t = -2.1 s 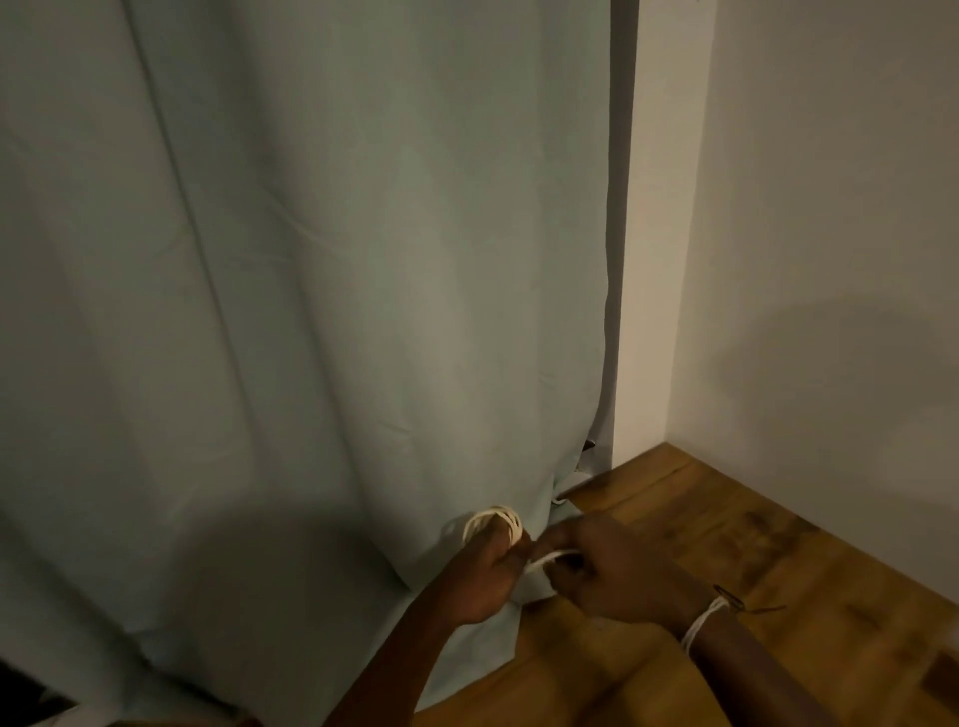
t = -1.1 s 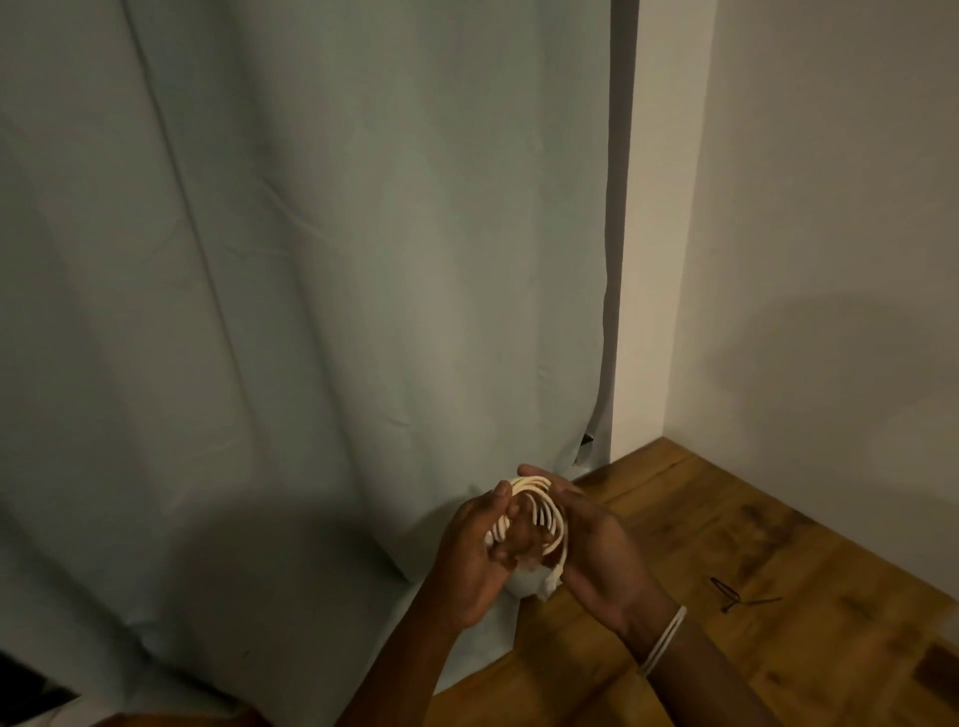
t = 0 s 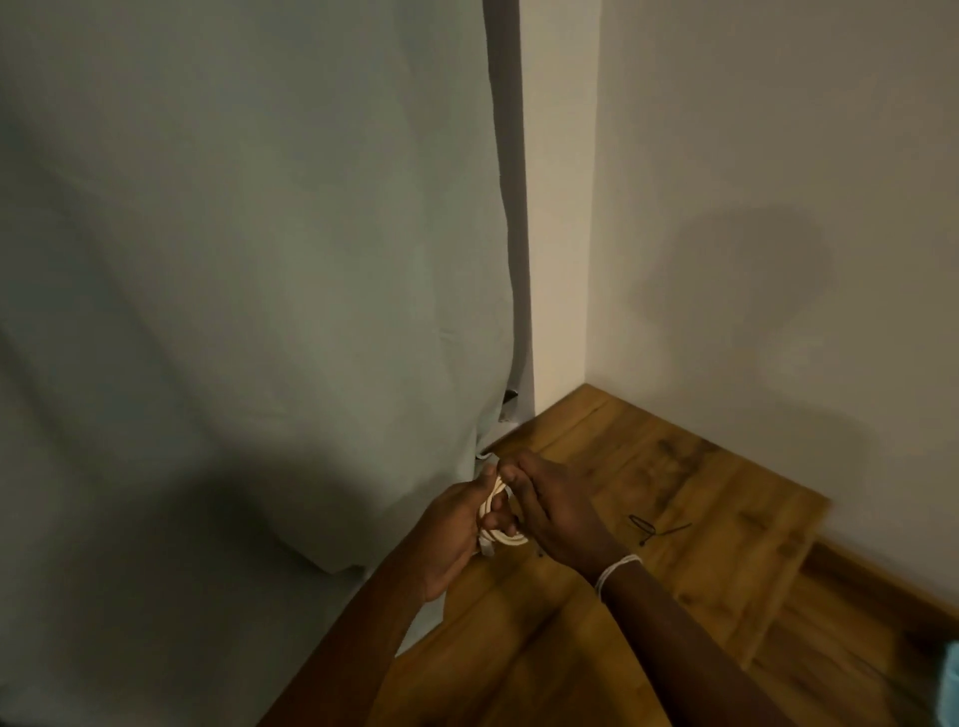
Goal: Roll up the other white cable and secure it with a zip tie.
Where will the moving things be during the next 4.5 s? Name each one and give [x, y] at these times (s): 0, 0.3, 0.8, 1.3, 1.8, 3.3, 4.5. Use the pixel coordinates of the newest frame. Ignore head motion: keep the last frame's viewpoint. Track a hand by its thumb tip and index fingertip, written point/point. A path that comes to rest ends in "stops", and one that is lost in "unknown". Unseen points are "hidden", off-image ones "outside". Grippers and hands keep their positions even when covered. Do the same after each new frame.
white network cable: [502, 516] [535, 494] [531, 486] [507, 495] [488, 503] [472, 508] [477, 572]
black zip tie: [652, 529] [652, 529] [624, 517] [592, 504] [513, 519] [435, 481] [499, 531]
left hand: [493, 465]/[511, 502] [504, 463]/[525, 491] [504, 461]/[521, 491] [478, 469]/[493, 500] [454, 477]/[477, 495] [436, 489]/[458, 489] [466, 490]/[477, 476]
right hand: [507, 461]/[494, 479] [602, 466]/[602, 471] [637, 522]/[653, 542] [575, 509]/[575, 500] [522, 517]/[524, 540] [461, 522]/[444, 531] [496, 490]/[514, 447]

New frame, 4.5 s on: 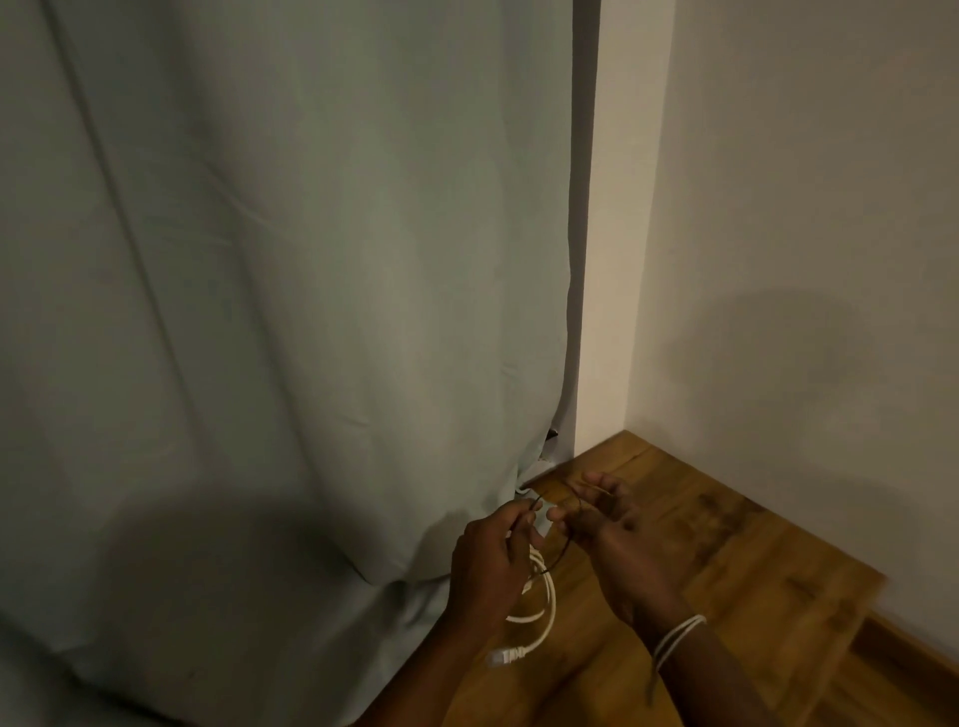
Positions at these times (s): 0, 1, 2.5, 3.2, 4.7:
black zip tie: [559, 552] [543, 555] [534, 546] [534, 541] [542, 536]
right hand: [559, 513]/[577, 474] [553, 490]/[532, 491] [548, 496]/[540, 489] [546, 497]/[537, 488] [552, 497]/[540, 503]

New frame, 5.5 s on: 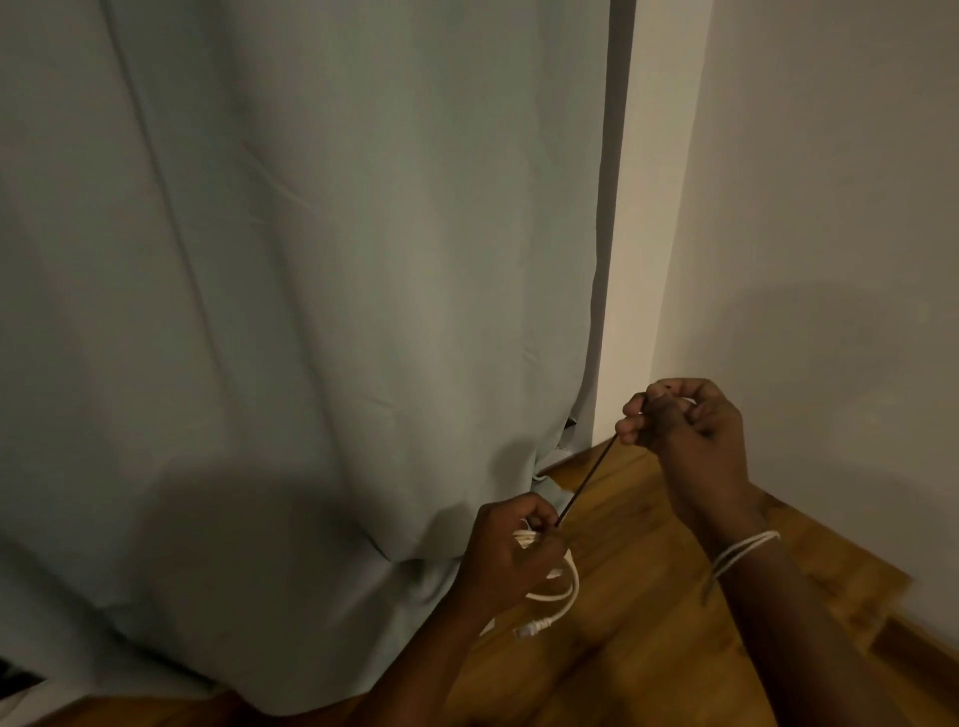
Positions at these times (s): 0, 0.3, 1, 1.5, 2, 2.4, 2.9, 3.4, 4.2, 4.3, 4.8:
white network cable: [551, 577] [552, 549] [505, 486] [522, 487] [544, 518] [546, 530] [538, 541] [561, 541] [532, 515] [532, 515] [539, 507]
black zip tie: [586, 481] [587, 459] [522, 496] [525, 499] [530, 527] [536, 526] [579, 501] [576, 501] [546, 508] [552, 510] [570, 499]
left hand: [561, 534]/[557, 532] [555, 512]/[556, 510] [480, 452]/[491, 450] [520, 470]/[515, 447] [547, 492]/[549, 466] [554, 504]/[562, 483] [549, 514]/[561, 501] [567, 511]/[576, 491] [546, 493]/[547, 467] [543, 492]/[545, 466] [545, 486]/[541, 458]
right hand: [663, 390]/[648, 389] [665, 372]/[650, 371] [573, 527]/[560, 553] [573, 507]/[559, 509] [551, 495]/[527, 496] [546, 519]/[530, 505] [615, 474]/[604, 479] [589, 487]/[576, 469] [566, 531]/[560, 516] [575, 524]/[567, 506] [588, 539]/[574, 531]

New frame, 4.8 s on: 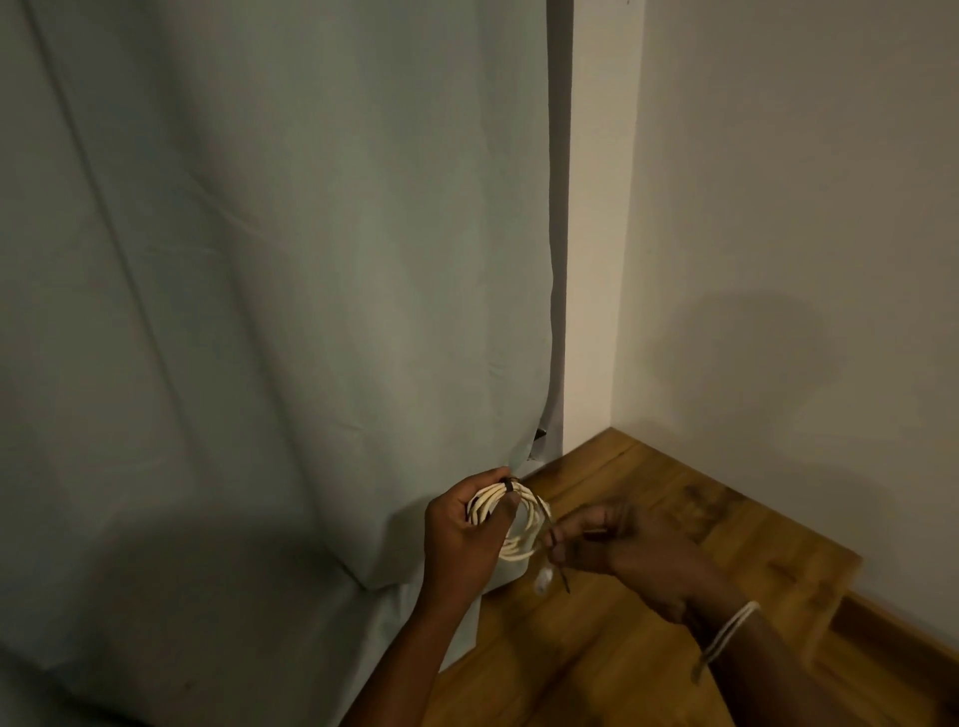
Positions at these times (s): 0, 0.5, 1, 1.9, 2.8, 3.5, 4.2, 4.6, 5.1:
white network cable: [509, 519] [523, 516] [523, 509] [524, 509] [564, 515] [704, 527] outside outside outside
black zip tie: [538, 508] [549, 456] [549, 454] [542, 449] [563, 478] [706, 497] outside outside outside
left hand: [514, 497]/[508, 470] [535, 489]/[527, 461] [534, 484]/[527, 456] [532, 484]/[524, 454] [554, 477]/[560, 473] [664, 537]/[662, 534] outside outside outside
right hand: [557, 546]/[543, 539] [569, 478]/[565, 465] [562, 474]/[564, 466] [545, 470]/[542, 467] [572, 489]/[566, 456] [734, 505]/[719, 498] outside outside outside

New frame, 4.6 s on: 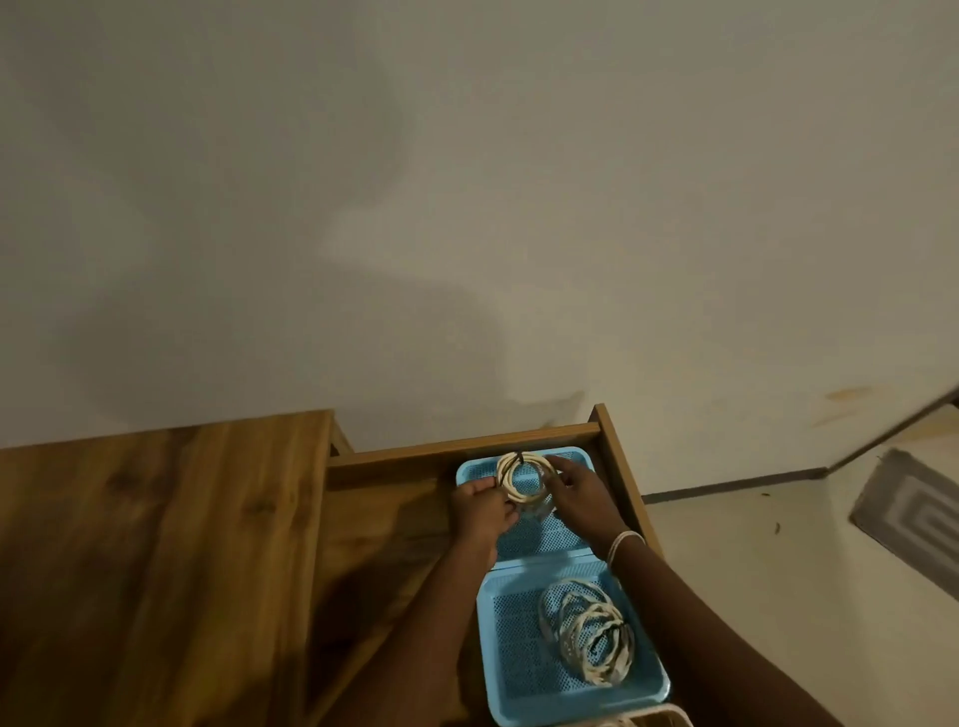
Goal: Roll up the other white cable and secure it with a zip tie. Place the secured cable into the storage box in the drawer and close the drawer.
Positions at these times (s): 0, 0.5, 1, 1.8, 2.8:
white network cable: [524, 478] [541, 491] [542, 497] [541, 507] [541, 507]
black zip tie: [518, 457] [538, 474] [537, 482] [527, 494] hidden
wooden drawer: [479, 592] [479, 592] [479, 592] [504, 664] outside
left hand: [511, 491]/[503, 482] [525, 504]/[526, 496] [521, 492]/[512, 479] [291, 638]/[288, 593] [250, 702]/[257, 645]
right hand: [541, 467]/[536, 464] [562, 495]/[564, 501] [561, 473]/[568, 472] [701, 645]/[688, 697] [427, 711]/outside

